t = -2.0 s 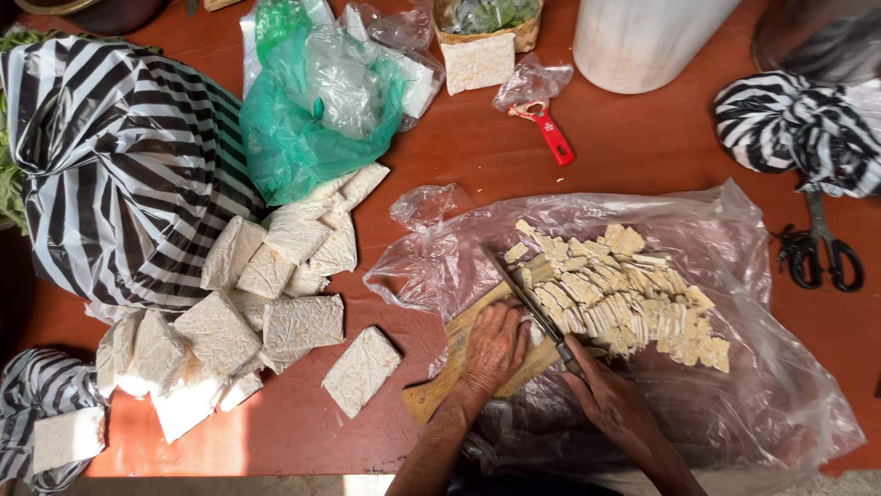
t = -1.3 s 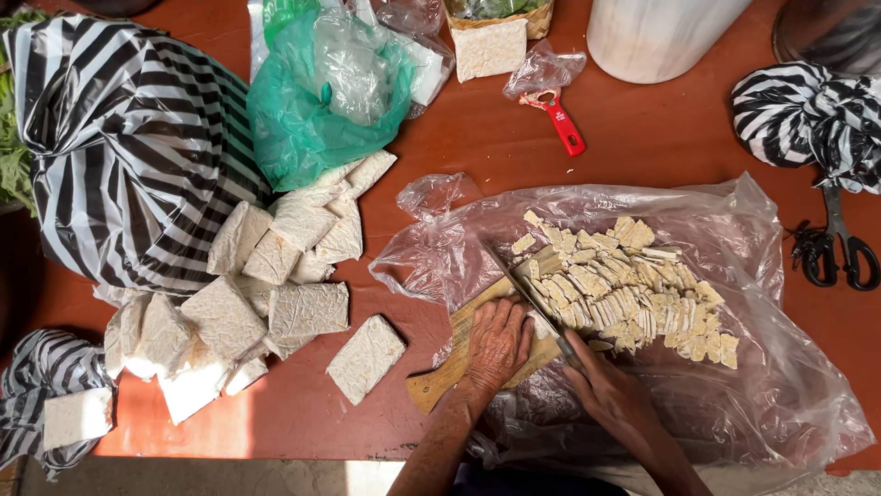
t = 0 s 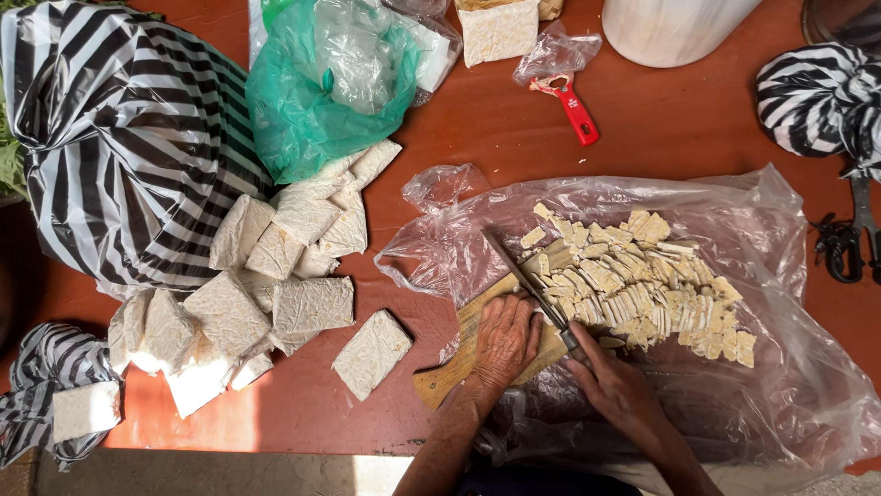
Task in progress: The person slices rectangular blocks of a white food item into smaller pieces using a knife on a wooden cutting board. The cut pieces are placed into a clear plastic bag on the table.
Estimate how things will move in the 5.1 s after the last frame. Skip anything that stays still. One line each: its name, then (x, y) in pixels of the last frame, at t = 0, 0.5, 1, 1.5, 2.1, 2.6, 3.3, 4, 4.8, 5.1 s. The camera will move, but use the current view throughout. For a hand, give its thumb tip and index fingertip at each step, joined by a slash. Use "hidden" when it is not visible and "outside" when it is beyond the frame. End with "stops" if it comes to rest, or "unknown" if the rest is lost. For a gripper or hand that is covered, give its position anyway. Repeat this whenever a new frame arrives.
kitchen knife: (537, 295) (555, 319) (551, 307) (544, 301) (541, 310) (556, 308) (538, 305) (641, 284) (640, 304) (622, 308)
wooden cutting board: (498, 327) (498, 327) (498, 327) (498, 327) (498, 327) (498, 327) (498, 327) (534, 325) (540, 346) (532, 341)
small white tempeh piece: (541, 317) (541, 315) (544, 314) (542, 316) (535, 309) (529, 303) hidden hidden hidden hidden
pile of tempeh slices: (641, 284) (641, 284) (641, 284) (641, 284) (641, 284) (641, 284) (641, 284) (694, 287) (693, 269) (693, 269)
left hand: (538, 316)/(533, 302) (530, 311)/(526, 298) (533, 309)/(526, 299) (528, 309)/(523, 303) (506, 290)/(499, 279) (525, 311)/(524, 298) (522, 307)/(518, 303) (518, 336)/(512, 298) (521, 338)/(513, 301) (531, 340)/(533, 310)
right hand: (574, 367)/(579, 325) (595, 396)/(599, 344) (587, 382)/(593, 333) (577, 373)/(581, 327) (576, 386)/(585, 342) (590, 387)/(599, 338) (570, 380)/(578, 334) (661, 362)/(678, 326) (656, 394)/(676, 356) (628, 390)/(649, 351)

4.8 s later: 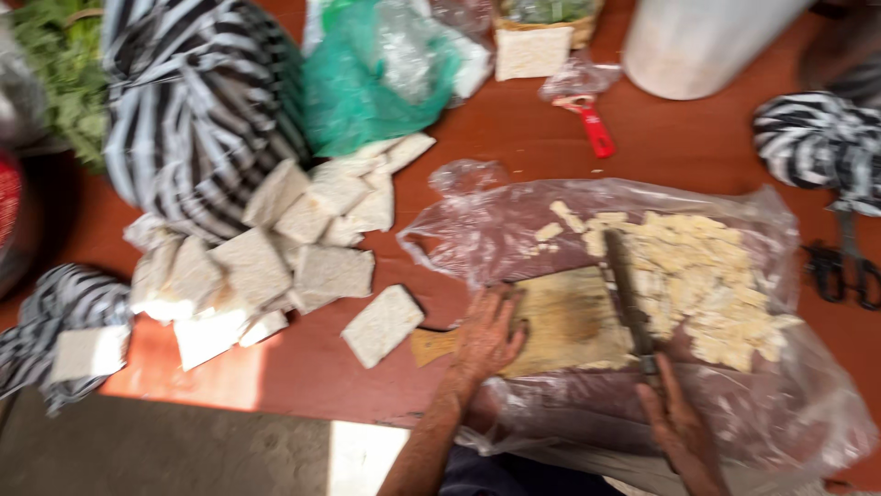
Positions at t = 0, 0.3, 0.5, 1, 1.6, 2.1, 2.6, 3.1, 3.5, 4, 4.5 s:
kitchen knife: (630, 309) (614, 312) (581, 305) (487, 305) (477, 299) (604, 313) (602, 323) (581, 335) (583, 351) (592, 375) (614, 437)
white rectangular tempeh block: (381, 325) (381, 325) (381, 325) (381, 325) (394, 321) (567, 302) (574, 308) (582, 304) (584, 311) (592, 318) (577, 307)
white ridged tempeh block: (333, 271) (333, 271) (333, 271) (366, 280) (324, 284) stops
left hand: (522, 326)/(518, 289) (531, 328)/(536, 299) (495, 324)/(500, 301) (407, 283)/(406, 267) (426, 319)/(420, 284) (549, 298)/(537, 268) (545, 308)/(522, 268) (533, 293)/(517, 260) (596, 260)/(600, 228) (607, 283)/(593, 269) (553, 293)/(545, 295)
right hand: (641, 391)/(660, 359) (615, 387)/(636, 353) (583, 380)/(607, 350) (485, 378)/(506, 352) (478, 372)/(494, 346) (611, 392)/(634, 359) (613, 402)/(629, 368) (609, 419)/(624, 375) (599, 423)/(612, 381) (608, 435)/(617, 389) outside/(647, 447)

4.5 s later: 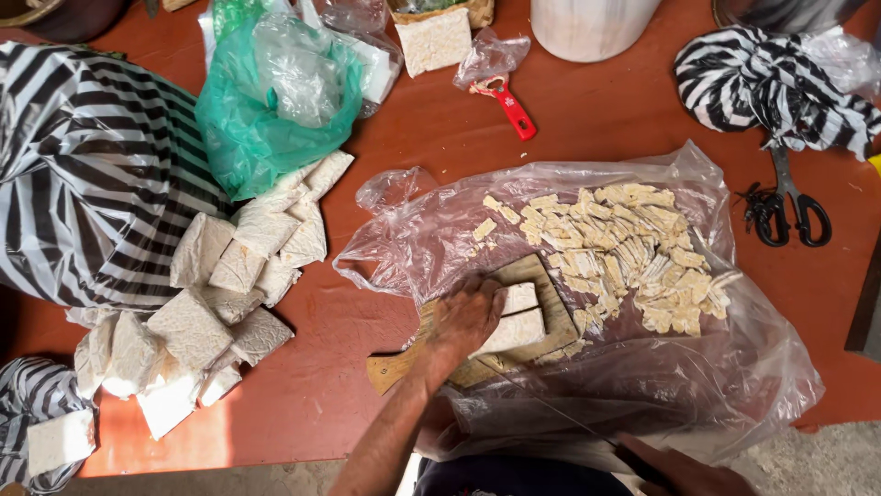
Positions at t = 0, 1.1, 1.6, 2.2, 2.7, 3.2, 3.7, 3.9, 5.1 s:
kitchen knife: (595, 424) (575, 361) (553, 322) (554, 328) (533, 309) (527, 303) (572, 357) (526, 304) (525, 301)
left hand: (500, 296)/(498, 297) (515, 340)/(513, 291) (513, 341)/(513, 293) (513, 340)/(511, 296) (512, 341)/(509, 297) (512, 342)/(507, 294) (503, 339)/(506, 294) stops
right hand: (643, 484)/(627, 429) (619, 447)/(627, 397) (587, 393)/(593, 350) (590, 397)/(594, 351) (571, 380)/(575, 334) (560, 368)/(561, 324) (623, 439)/(624, 389) (566, 373)/(565, 328) (566, 367)/(564, 324)

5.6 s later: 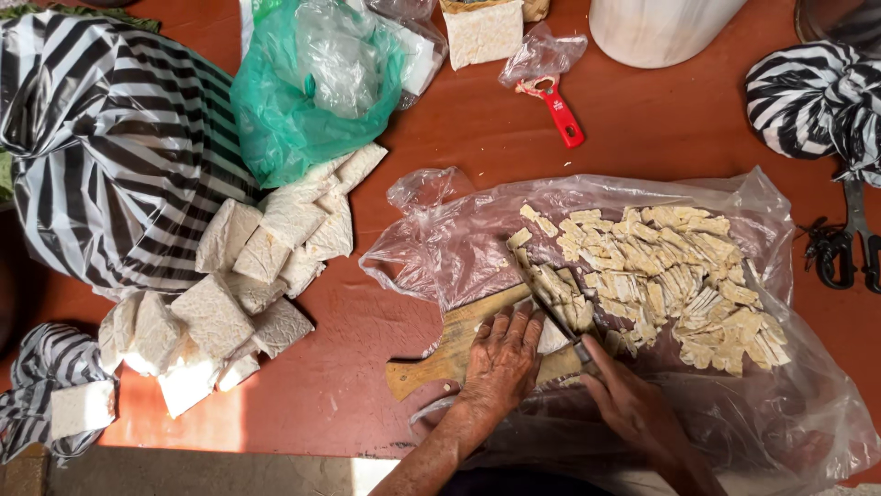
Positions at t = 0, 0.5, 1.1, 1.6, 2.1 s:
kitchen knife: (555, 311) (545, 312) (579, 308) (605, 369) (579, 328)
white rectangular tempeh block: (530, 332) (525, 332) (547, 321) stops
left hand: (535, 352)/(536, 309) (538, 352)/(534, 308) (542, 352)/(551, 288) (544, 347)/(545, 295) (543, 344)/(545, 297)
right hand: (590, 389)/(592, 341) (589, 389)/(590, 343) (608, 389)/(620, 347) (643, 455)/(652, 402) (614, 406)/(623, 357)

